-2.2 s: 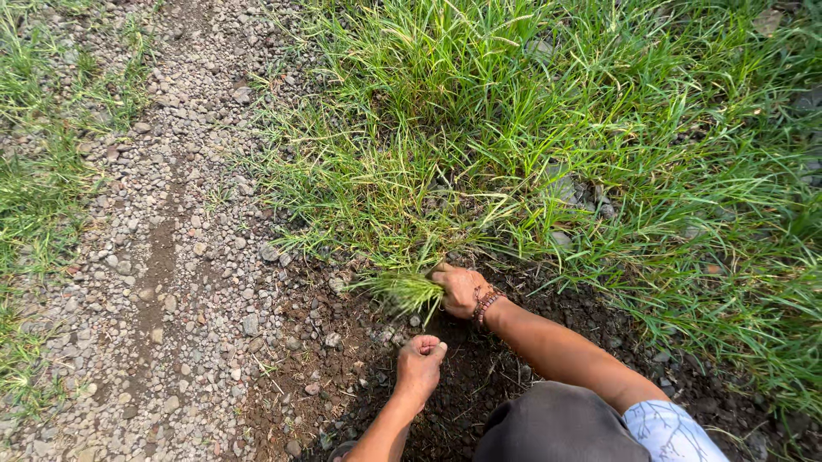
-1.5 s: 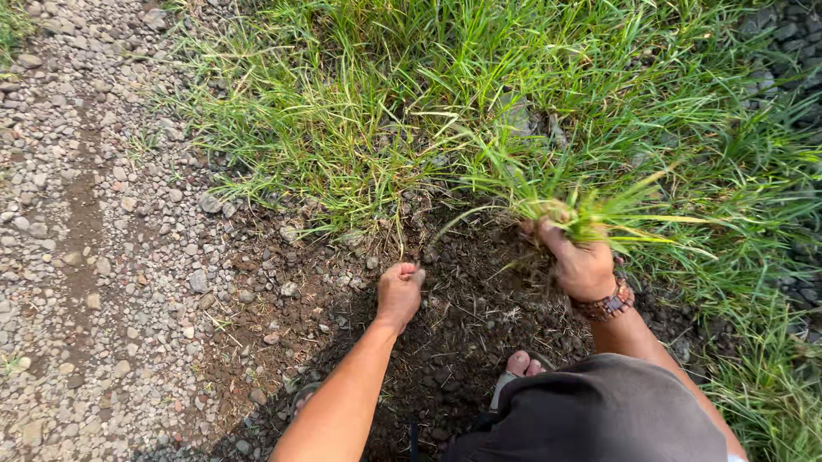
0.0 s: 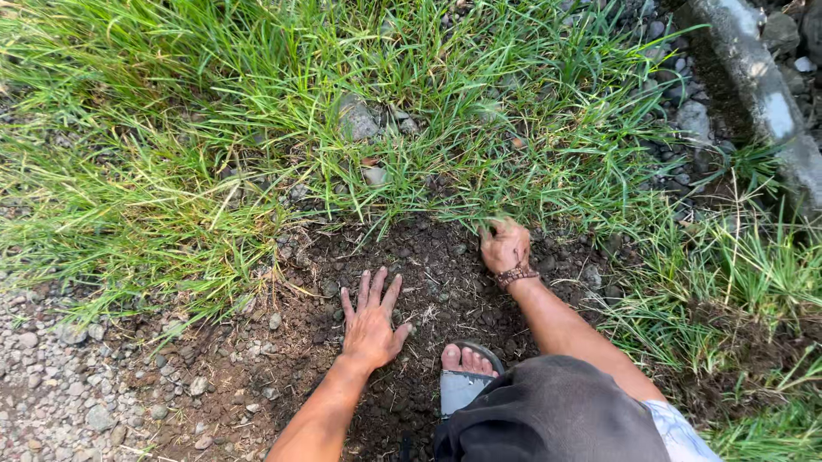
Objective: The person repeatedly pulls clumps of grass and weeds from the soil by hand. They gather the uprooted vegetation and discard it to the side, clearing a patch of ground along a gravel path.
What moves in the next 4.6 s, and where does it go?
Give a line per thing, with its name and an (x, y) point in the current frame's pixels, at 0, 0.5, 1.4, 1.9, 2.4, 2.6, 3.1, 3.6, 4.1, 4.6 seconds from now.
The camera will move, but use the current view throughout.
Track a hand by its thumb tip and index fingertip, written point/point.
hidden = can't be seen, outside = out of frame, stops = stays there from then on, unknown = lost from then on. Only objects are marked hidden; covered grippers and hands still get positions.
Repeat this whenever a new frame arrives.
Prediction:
bunch of grass and weeds: hidden (469, 277) (527, 241) (527, 226) (490, 207) (482, 208) (501, 212) (525, 246) (477, 217) (480, 224)
left hand: (408, 330)/(396, 276) (408, 329)/(396, 277) (407, 326)/(398, 279) (407, 326)/(396, 279) (404, 326)/(394, 281) (403, 327)/(394, 283) (402, 327)/(393, 285) (405, 327)/(398, 286) (404, 338)/(397, 299) (405, 329)/(399, 291)
right hand: (480, 228)/(485, 221) (470, 276)/(472, 275) (513, 243)/(519, 243) (513, 230)/(517, 216) (475, 225)/(476, 199) (483, 220)/(476, 202) (484, 208)/(504, 224) (507, 237)/(514, 244) (466, 244)/(467, 226) (473, 231)/(483, 243)

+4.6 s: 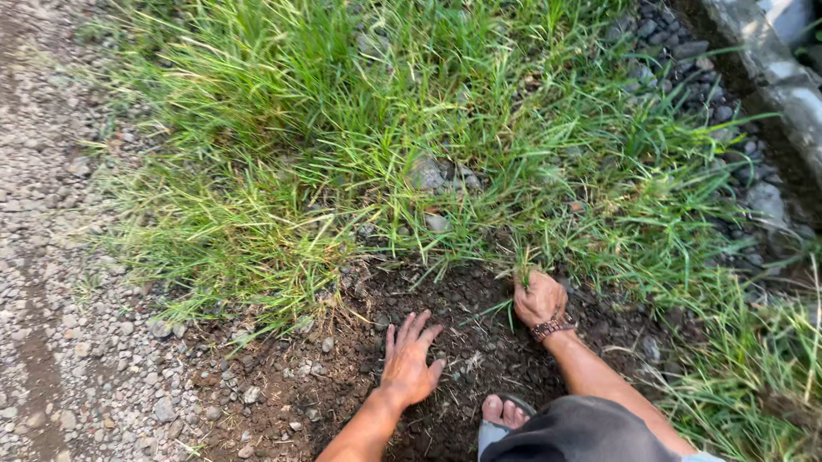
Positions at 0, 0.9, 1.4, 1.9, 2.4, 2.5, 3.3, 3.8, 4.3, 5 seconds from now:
bunch of grass and weeds: (524, 269) (532, 241) (524, 238) (518, 240) (528, 233) (515, 221) (499, 261) (519, 267) (475, 266) (435, 233)
left hand: (441, 366)/(439, 328) (431, 362)/(426, 325) (429, 363)/(425, 324) (427, 365)/(423, 327) (426, 361)/(421, 326) (425, 361)/(420, 325) (425, 361)/(421, 330) (423, 363)/(419, 330) (423, 360)/(415, 330) (421, 359)/(409, 332)
right hand: (516, 276)/(526, 288) (522, 247)/(536, 242) (499, 255)/(532, 244) (509, 248)/(517, 241) (509, 238)/(529, 232) (500, 228)/(520, 225) (477, 272)/(485, 262) (503, 275)/(509, 274) (476, 276)/(476, 265) (436, 252)/(434, 239)

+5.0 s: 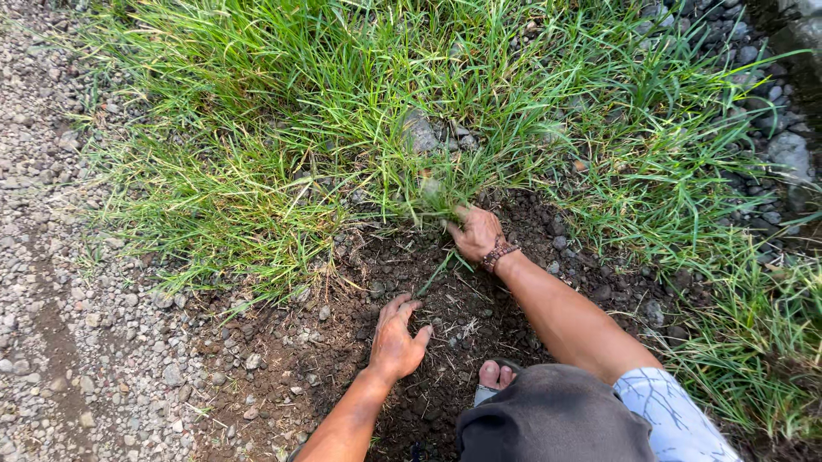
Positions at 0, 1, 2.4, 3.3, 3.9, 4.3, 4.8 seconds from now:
bunch of grass and weeds: (446, 203) (511, 226) (455, 172) (506, 216) (437, 215) (531, 185) (509, 171)
left hand: (428, 329)/(417, 302) (422, 321)/(409, 297) (416, 330)/(403, 309) stops
right hand: (447, 222)/(445, 208) (511, 227)/(506, 235) (446, 193)/(462, 166) (488, 217)/(494, 223) (444, 222)/(445, 218) (510, 192)/(521, 199) (493, 182)/(509, 197)

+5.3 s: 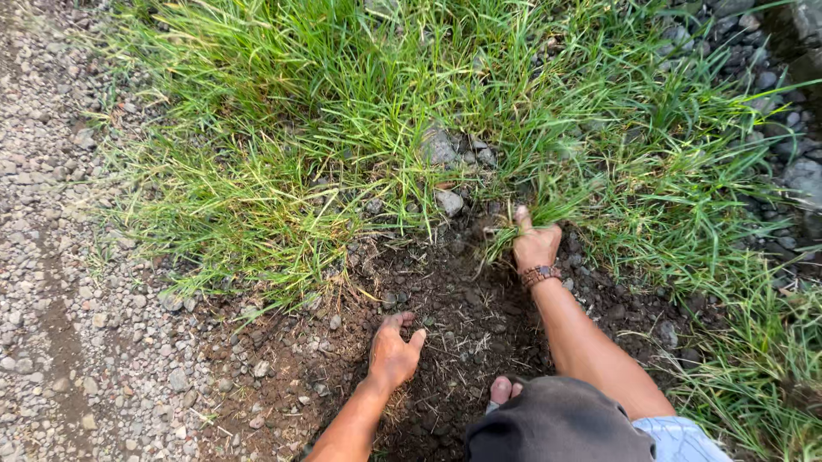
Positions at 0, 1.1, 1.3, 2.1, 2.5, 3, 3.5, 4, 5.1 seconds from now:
bunch of grass and weeds: (539, 216) (541, 237) (502, 203) (489, 187) (482, 165) (454, 169) (480, 168) (519, 177) outside
left hand: (425, 337)/(413, 321) (422, 335)/(409, 318) (422, 336)/(410, 320) (418, 342)/(406, 325) (418, 342)/(405, 325) (417, 345)/(405, 327) (417, 342)/(404, 325) (417, 343)/(404, 327) (436, 319)/(423, 310)
right hand: (519, 213)/(522, 231) (526, 233)/(533, 244) (481, 221)/(515, 197) (480, 201)/(482, 188) (477, 180)/(478, 171) (466, 180)/(466, 174) (470, 182)/(474, 167) (496, 183)/(500, 177) unknown

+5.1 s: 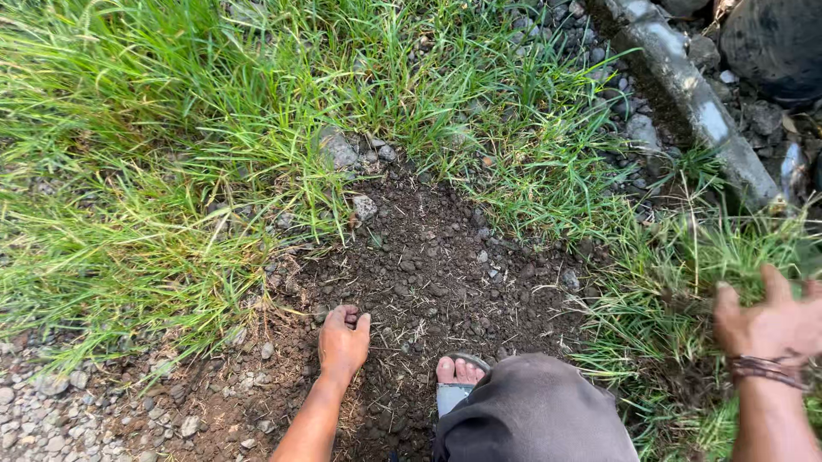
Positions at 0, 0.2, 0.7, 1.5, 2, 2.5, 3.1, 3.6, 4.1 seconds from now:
small tuft of grass: hidden hidden hidden (491, 237) (495, 209) (494, 192) (486, 194) (513, 196) (474, 208)
left hand: (366, 315)/(353, 310) (366, 307)/(353, 302) (375, 308)/(361, 294) (414, 335)/(407, 300) (410, 335)/(403, 302) (409, 334)/(400, 302) (408, 334)/(398, 303) (407, 333)/(396, 305) (404, 332)/(392, 307)

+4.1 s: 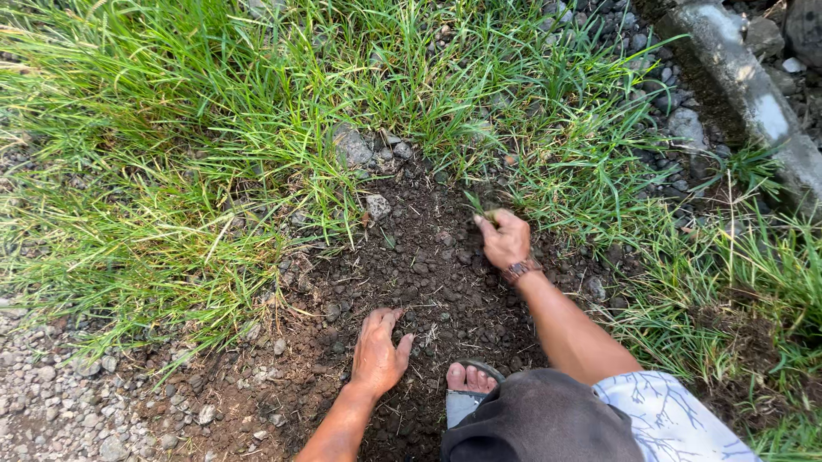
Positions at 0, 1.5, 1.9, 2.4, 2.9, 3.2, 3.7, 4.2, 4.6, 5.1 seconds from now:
small tuft of grass: (483, 212) (560, 228) (553, 220) (547, 248) (587, 255) (549, 262) (594, 222) (591, 227) (584, 248) (548, 242)
right hand: (481, 218)/(486, 219) (535, 220)/(562, 223) (544, 222)/(547, 225) (526, 251)/(533, 257) (560, 257)/(589, 259) (537, 262)/(544, 264) (565, 229)/(589, 235) (570, 230)/(579, 240) (561, 254)/(565, 258) (537, 249)/(544, 244)

